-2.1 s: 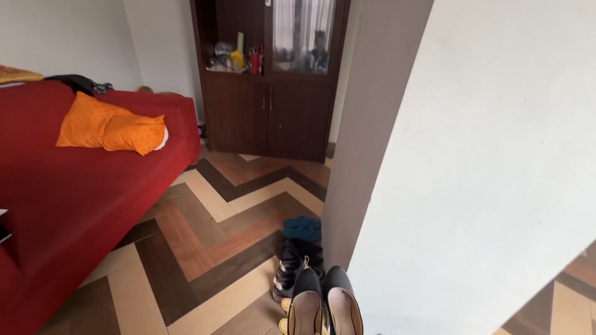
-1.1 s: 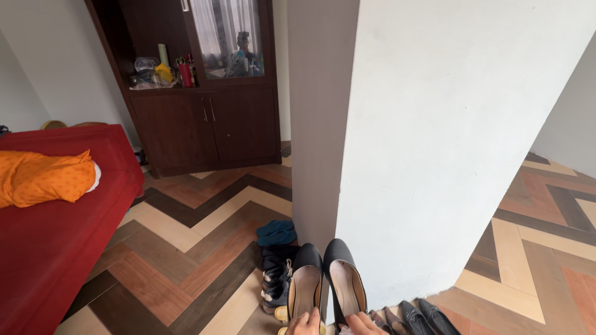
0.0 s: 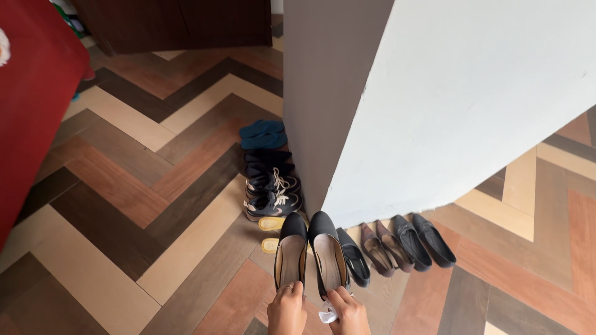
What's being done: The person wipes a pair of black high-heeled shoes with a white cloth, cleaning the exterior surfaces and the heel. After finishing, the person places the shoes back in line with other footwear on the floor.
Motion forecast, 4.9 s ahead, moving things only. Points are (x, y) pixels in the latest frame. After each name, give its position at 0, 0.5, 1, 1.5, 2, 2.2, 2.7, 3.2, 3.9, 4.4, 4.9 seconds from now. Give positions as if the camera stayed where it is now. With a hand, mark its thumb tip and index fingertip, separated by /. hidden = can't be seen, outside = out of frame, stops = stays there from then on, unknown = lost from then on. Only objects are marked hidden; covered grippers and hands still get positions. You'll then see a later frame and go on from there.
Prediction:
black high-heeled pump: (291, 253) (291, 278) (292, 279) (303, 280) (324, 269) (325, 263) (311, 282) (310, 288) (326, 309) (335, 299) (339, 294)
black high-heeled pump: (328, 254) (318, 272) (315, 267) (311, 277) stops
white cloth: (328, 315) (320, 327) (317, 319) (342, 306) (310, 284) (303, 289) (329, 267) (330, 279) (347, 266) (364, 258) (372, 250)
left hand: (303, 297)/(298, 291) (297, 318)/(298, 310) (296, 310)/(297, 306) (288, 297)/(286, 298) (274, 278)/(287, 294) (275, 281)/(286, 297) (279, 287)/(288, 305) (285, 291)/(286, 313) outside (302, 289)/(298, 285) (330, 324)/(320, 284)
right hand: (328, 307)/(327, 291) (325, 326)/(320, 312) (320, 317)/(316, 307) (351, 285)/(349, 278) (328, 290)/(324, 276) (324, 299)/(313, 283) (345, 302)/(327, 272) (356, 293)/(339, 266) (353, 281)/(341, 252) (375, 262)/(365, 243) (377, 270)/(368, 239)

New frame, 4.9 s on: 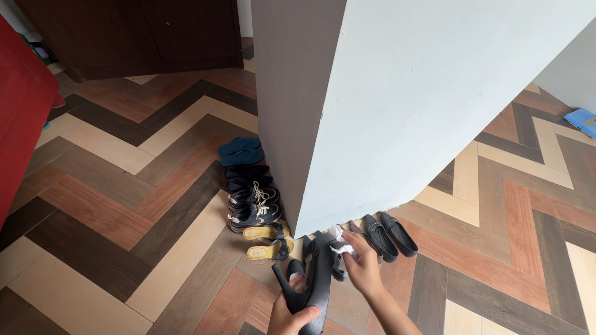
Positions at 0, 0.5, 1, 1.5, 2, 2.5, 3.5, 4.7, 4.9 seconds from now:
black high-heeled pump: (318, 282) (307, 288) (309, 268) (307, 272) (319, 286) (342, 277) (310, 281) (305, 249) (293, 266)
white cloth: (341, 242) (318, 271) (317, 283) (329, 258) (328, 261) (382, 239) (320, 257) (302, 265) (312, 252)
left hand: (312, 305)/(302, 277) (314, 310)/(301, 281) (312, 310)/(297, 280) (313, 310)/(313, 286) (321, 305)/(317, 301) (322, 313)/(318, 294) (323, 286)/(310, 264) (274, 268)/(286, 266) (273, 272)/(287, 267)
right hand: (346, 257)/(337, 234) (329, 290)/(314, 261) (322, 293)/(307, 271) (332, 280)/(309, 259) (325, 280)/(308, 271) (371, 229)/(359, 228) (328, 274)/(304, 259) (317, 285)/(295, 269) (322, 289)/(297, 264)

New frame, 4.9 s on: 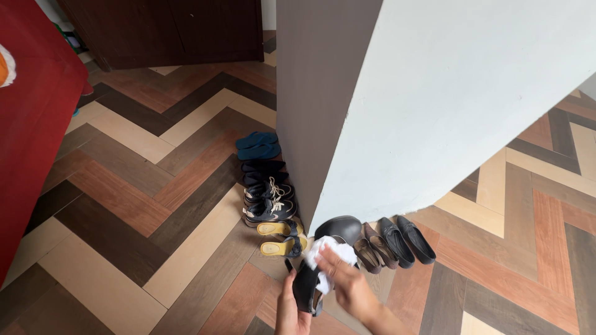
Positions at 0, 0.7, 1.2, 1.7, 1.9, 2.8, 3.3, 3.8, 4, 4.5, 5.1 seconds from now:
black high-heeled pump: (310, 268) (315, 253) (320, 276) (314, 271) (312, 268) (308, 254) (319, 261) (324, 262) (319, 261) (321, 255) (315, 248)
white cloth: (331, 257) (317, 271) (330, 223) (329, 234) (328, 232) (334, 243) (327, 240) (339, 241) (331, 236) (336, 238) (325, 239)
left hand: (290, 273)/(304, 269) (287, 273)/(296, 272) (296, 280)/(302, 275) (287, 278)/(299, 275) (285, 277)/(298, 272) (293, 274)/(307, 271) (304, 281)/(317, 278) (309, 280)/(319, 279) (305, 279)/(315, 277) (305, 273)/(315, 273) (295, 264)/(305, 267)
right hand: (340, 295)/(316, 268) (333, 300)/(304, 284) (329, 250)/(319, 228) (336, 239)/(326, 222) (331, 247)/(321, 229) (331, 262)/(340, 241) (328, 261)/(324, 247) (329, 255)/(328, 247) (328, 253)/(328, 241) (327, 257)/(322, 238) (323, 272)/(312, 252)

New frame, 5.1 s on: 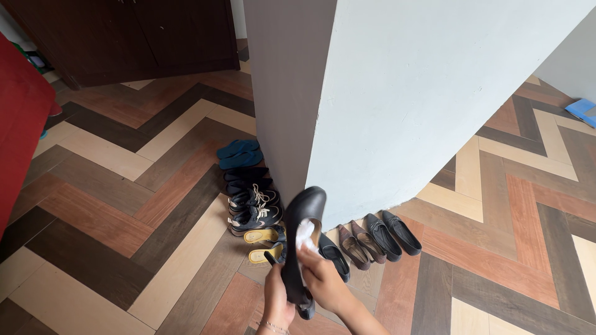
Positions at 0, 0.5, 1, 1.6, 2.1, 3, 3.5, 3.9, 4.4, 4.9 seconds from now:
black high-heeled pump: (298, 246) (307, 251) (310, 249) (312, 236) (304, 234) (310, 239) (316, 237) (317, 239) (308, 238) (312, 235)
white cloth: (305, 235) (324, 229) (328, 227) (307, 254) (312, 256) (313, 254) (314, 289) (323, 296) (342, 241) (304, 263)
left hand: (279, 264)/(289, 265) (293, 269)/(304, 271) (295, 267)/(306, 268) (285, 253)/(297, 253) (281, 248)/(291, 250) (283, 251)/(292, 253) (290, 245)/(295, 247) (292, 241)/(293, 246) (286, 243)/(287, 249) (288, 252)/(291, 254)
right hand: (305, 268)/(293, 249) (314, 240)/(313, 229) (318, 240)/(315, 227) (313, 280)/(305, 275) (318, 278)/(308, 271) (326, 275)/(311, 271) (324, 284)/(306, 279) (316, 276)/(307, 267) (345, 248)/(340, 234) (321, 281)/(304, 268)

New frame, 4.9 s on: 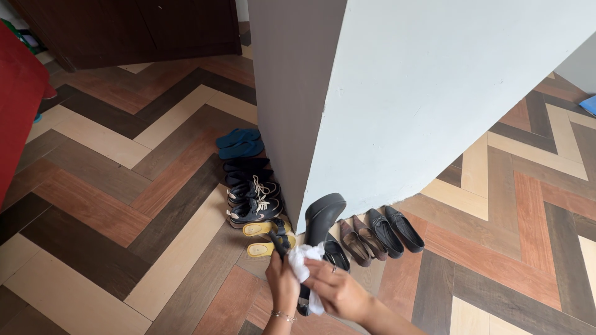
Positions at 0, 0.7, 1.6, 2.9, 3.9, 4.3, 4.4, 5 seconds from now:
black high-heeled pump: (316, 234) (290, 265) (278, 284) stops
black high-heeled pump: (304, 298) hidden (298, 265) (300, 275) (303, 273) (306, 275) (305, 279) (298, 280)
white cloth: (306, 264) (306, 250) (283, 283) (305, 295) (305, 235) (310, 229) (302, 238) (299, 241)
left hand: (290, 251)/(292, 253) (280, 284)/(290, 277) (277, 310)/(282, 301) (291, 313)/(310, 314) (286, 282)/(306, 279) (285, 287)/(308, 286) (286, 288)/(307, 287) (292, 287)/(285, 289)
right hand: (324, 283)/(306, 269) (315, 263)/(309, 254) (284, 289)/(289, 288) (303, 304)/(306, 299) (315, 246)/(309, 235) (320, 245)/(310, 232) (316, 249)/(304, 238) (314, 252)/(299, 242)

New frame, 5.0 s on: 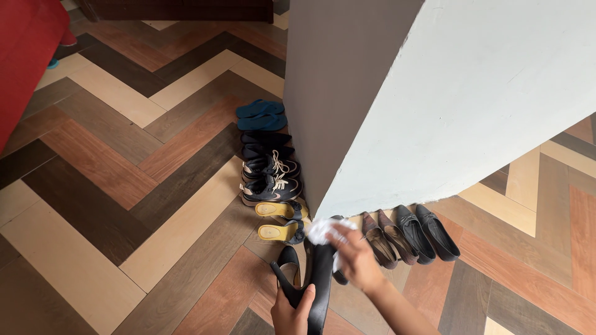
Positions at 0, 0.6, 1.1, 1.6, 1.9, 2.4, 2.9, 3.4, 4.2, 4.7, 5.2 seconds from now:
black high-heeled pump: (319, 279) (320, 285) (327, 294) (326, 280) (334, 274) (347, 300) (349, 305) (344, 298) (338, 266) (337, 280) (326, 254)
white cloth: (327, 233) (324, 247) (332, 246) (321, 298) (327, 308) (357, 261) (354, 290) (347, 280) (332, 296) (344, 243) (321, 273)
left hand: (310, 287)/(300, 287) (313, 291)/(303, 291) (317, 300)/(309, 300) (302, 297)/(307, 293) (308, 296)/(316, 290) (317, 304)/(324, 303) (332, 312)/(328, 314) (340, 314)/(328, 316) (308, 293)/(315, 289) (306, 289)/(316, 283) (301, 279)/(315, 274)
right hand: (344, 248)/(327, 233) (341, 266)/(326, 249) (337, 282)/(329, 260) (342, 334)/(328, 299) outside/(335, 304) (365, 315)/(355, 279) (355, 328)/(343, 292) (355, 323)/(338, 294) (348, 332)/(332, 295) (349, 279)/(340, 257) (326, 310)/(317, 286)

